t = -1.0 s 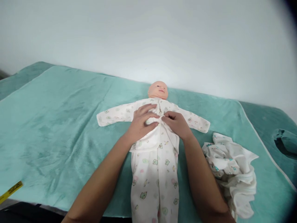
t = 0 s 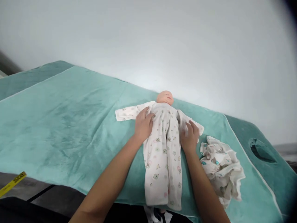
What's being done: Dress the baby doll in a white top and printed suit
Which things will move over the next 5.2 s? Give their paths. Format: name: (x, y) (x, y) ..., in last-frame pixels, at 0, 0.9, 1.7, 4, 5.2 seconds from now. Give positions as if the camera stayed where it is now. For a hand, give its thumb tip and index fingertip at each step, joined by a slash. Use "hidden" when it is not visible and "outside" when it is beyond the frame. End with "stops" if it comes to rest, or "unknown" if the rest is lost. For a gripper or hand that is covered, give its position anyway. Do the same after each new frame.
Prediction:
baby doll: (163, 126) (163, 126) (163, 126) (163, 126) (158, 119)
right hand: (184, 131)/(183, 124) (182, 131)/(179, 126) (185, 131)/(183, 128) (198, 127)/(197, 125) (201, 125)/(197, 125)

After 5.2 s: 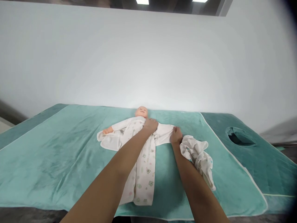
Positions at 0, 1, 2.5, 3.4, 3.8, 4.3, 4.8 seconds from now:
baby doll: (138, 131) (129, 133) (136, 135) stops
baby pants with pastel print: (142, 164) (142, 164) (132, 164) (134, 170) (133, 174) (134, 183) (136, 174)
left hand: (154, 127)/(156, 125) (140, 120)/(140, 117) (124, 128)/(123, 130) (123, 142)/(122, 144) (122, 157)/(121, 149) (123, 172)/(119, 169) (121, 162)/(122, 163)
right hand: (175, 127)/(174, 128) (180, 127)/(176, 128) (143, 127)/(144, 127) (140, 139)/(145, 140) (143, 153)/(147, 155) (141, 167)/(144, 161) (142, 162)/(145, 163)

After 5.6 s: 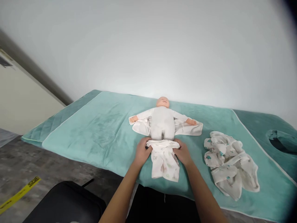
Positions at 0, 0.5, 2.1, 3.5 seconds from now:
baby pants with pastel print: (164, 159) (165, 163) outside (142, 155)
left hand: (151, 145)/(152, 141) (159, 162)/(154, 152) (149, 222)/(159, 219) (139, 140)/(134, 133)
right hand: (173, 149)/(173, 149) (169, 171)/(171, 149) unknown

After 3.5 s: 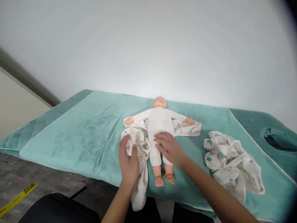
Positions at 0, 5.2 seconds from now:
left hand: (135, 144)/(129, 136) (135, 201)/(138, 191)
right hand: (155, 150)/(151, 145) (244, 164)/(233, 152)

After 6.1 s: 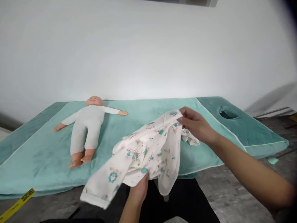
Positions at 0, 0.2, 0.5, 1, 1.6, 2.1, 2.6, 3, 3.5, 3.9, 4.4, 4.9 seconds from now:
white baby top with teal print: (144, 155) (147, 160) (140, 157) (155, 148) (170, 154) (156, 140) (152, 138) (161, 162) (155, 163) (158, 168) (150, 161) (154, 143)
crumpled teal-print baby garment: (190, 137) (188, 124) (195, 124) (199, 126) stops
left hand: (148, 163)/(145, 151) (132, 158)/(135, 152) (131, 165)/(133, 157) (161, 167)/(161, 155) (150, 156)/(154, 153) (116, 146)/(125, 131) (113, 147)/(116, 143) (141, 162)/(143, 164) (112, 162)/(109, 166) (114, 156)/(109, 159) (118, 156)/(116, 159) (124, 129)/(117, 131)
right hand: (179, 119)/(178, 120) (175, 135)/(174, 130) (193, 133)/(189, 128) (164, 167)/(160, 150) (175, 149)/(169, 147) (180, 130)/(176, 128) (186, 131)/(182, 127) (180, 141)/(178, 141) (202, 186)/(202, 169) (180, 146)/(178, 147) (182, 144)/(175, 138) (178, 126)/(183, 129)

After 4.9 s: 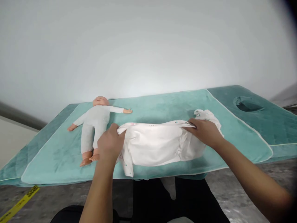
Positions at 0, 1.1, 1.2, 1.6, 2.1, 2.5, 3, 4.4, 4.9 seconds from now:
white baby top with teal print: (157, 143) (156, 120) (155, 120) (156, 120) (156, 123) (155, 123) (155, 122) (152, 124) (152, 125)
left hand: (126, 129)/(120, 131) (162, 135)/(163, 129) (162, 135)/(162, 129) (161, 134)/(160, 137) (125, 129)/(121, 128) (115, 123)/(116, 121) (135, 132)/(132, 127) (126, 136)/(128, 133) (147, 139)/(151, 133)
right hand: (184, 124)/(189, 127) (182, 108)/(185, 107) (184, 107)/(186, 105) (180, 120)/(181, 118) (185, 112)/(187, 112) (186, 110)/(188, 108) (177, 112)/(175, 110) (177, 133)/(173, 133) (172, 124)/(170, 120)

